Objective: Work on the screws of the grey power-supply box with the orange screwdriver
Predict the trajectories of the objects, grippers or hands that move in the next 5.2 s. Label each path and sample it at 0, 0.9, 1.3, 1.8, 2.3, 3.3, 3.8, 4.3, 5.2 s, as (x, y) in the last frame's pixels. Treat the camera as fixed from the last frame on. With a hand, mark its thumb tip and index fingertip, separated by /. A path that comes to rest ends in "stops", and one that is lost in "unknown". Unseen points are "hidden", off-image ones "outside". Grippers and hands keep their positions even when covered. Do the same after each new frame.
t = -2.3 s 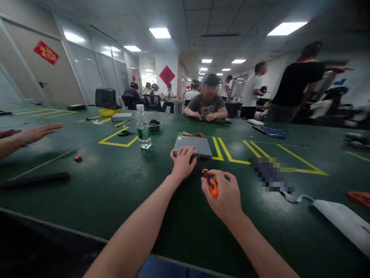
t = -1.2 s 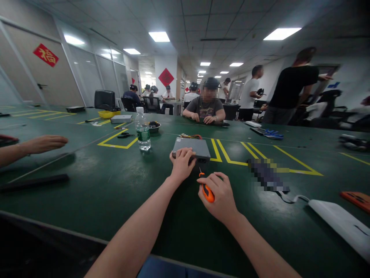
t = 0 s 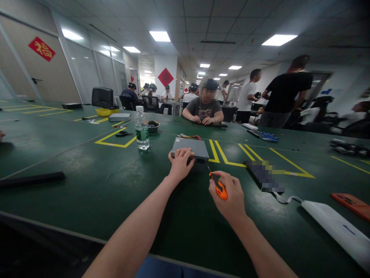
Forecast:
orange and black screwdriver: (218, 184) (215, 186) (221, 182) (220, 182) (215, 186) (213, 185) (207, 185) (207, 183) (205, 182)
right hand: (211, 182)/(212, 176) (213, 186)/(212, 186) (216, 180)/(218, 178) (214, 181)/(215, 176) (214, 187)/(210, 187) (210, 186)/(209, 181) (204, 185)/(202, 181) (204, 183)/(202, 178) (202, 183)/(201, 181)

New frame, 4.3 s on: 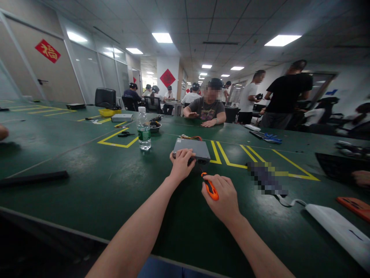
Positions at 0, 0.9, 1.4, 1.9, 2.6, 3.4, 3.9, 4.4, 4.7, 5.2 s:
right hand: (205, 184)/(204, 179) (203, 184)/(203, 182) (201, 185)/(201, 184) (200, 187)/(199, 186) (204, 183)/(206, 179) (204, 180)/(207, 178) (204, 183)/(205, 180) (202, 187)/(200, 183) (205, 181)/(206, 177) (205, 182)/(206, 178)

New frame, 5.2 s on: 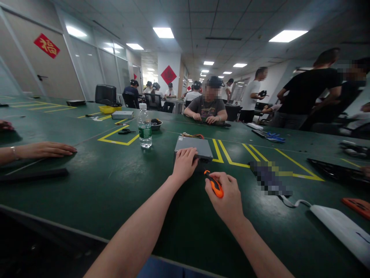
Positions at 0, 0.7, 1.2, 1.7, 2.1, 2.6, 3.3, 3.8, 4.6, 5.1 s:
orange and black screwdriver: (213, 181) (209, 184) (213, 181) (212, 183) (212, 183) (212, 189) (222, 185) (222, 184) (220, 188) (217, 189)
left hand: (196, 159)/(198, 153) (196, 159)/(198, 153) (197, 159)/(198, 153) (196, 159)/(198, 153) (196, 159)/(199, 153) (196, 159)/(198, 153) (196, 159)/(199, 153) (189, 152)/(184, 142) (184, 150)/(177, 143) (182, 151)/(182, 140)
right hand: (208, 182)/(209, 177) (205, 185)/(203, 180) (207, 181)/(209, 176) (208, 183)/(207, 178) (208, 182)/(208, 176) (210, 189)/(205, 184) (218, 185)/(215, 181) (218, 184)/(215, 180) (215, 186)/(215, 182) (213, 188)/(212, 187)

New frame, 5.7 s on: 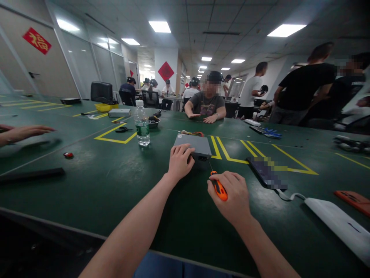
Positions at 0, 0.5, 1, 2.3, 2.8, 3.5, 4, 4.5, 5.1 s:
orange and black screwdriver: (217, 184) (216, 185) (215, 184) (208, 182) (204, 184) (208, 182) (209, 183) (207, 186) (223, 186)
right hand: (212, 182)/(212, 180) (210, 184)/(209, 181) (211, 185)/(209, 182) (201, 181)/(202, 175) (198, 182)/(199, 182) (209, 187)/(204, 186) (209, 192)/(209, 193) (209, 191)/(203, 190) (219, 187)/(215, 186)

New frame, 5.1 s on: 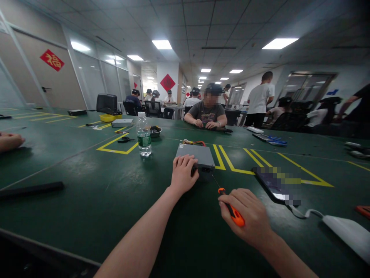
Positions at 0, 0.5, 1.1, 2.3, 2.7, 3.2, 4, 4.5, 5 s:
orange and black screwdriver: (228, 204) (229, 199) (227, 202) (224, 204) (223, 205) (226, 203) (225, 203) (227, 201) (217, 203)
right hand: (224, 204)/(220, 203) (225, 199)/(223, 193) (223, 201)/(223, 200) (220, 204)/(218, 205) (219, 204)/(217, 203) (221, 201)/(221, 199) (222, 202)/(219, 201) (222, 199)/(221, 195) (215, 204)/(210, 198)

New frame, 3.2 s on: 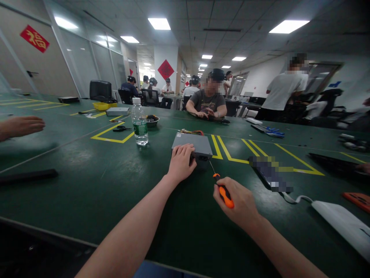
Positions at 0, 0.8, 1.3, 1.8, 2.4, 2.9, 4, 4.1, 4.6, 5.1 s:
orange and black screwdriver: (221, 189) (221, 189) (223, 187) (213, 190) (212, 185) (218, 177) (206, 181) (206, 183) (204, 180) (202, 182)
right hand: (217, 188)/(217, 186) (218, 188)/(215, 187) (218, 185)/(217, 182) (210, 190)/(206, 185) (209, 186)/(206, 181) (216, 180)/(215, 173) (203, 194)/(201, 181) (201, 195)/(203, 182) (206, 195)/(199, 181) (200, 200)/(195, 188)

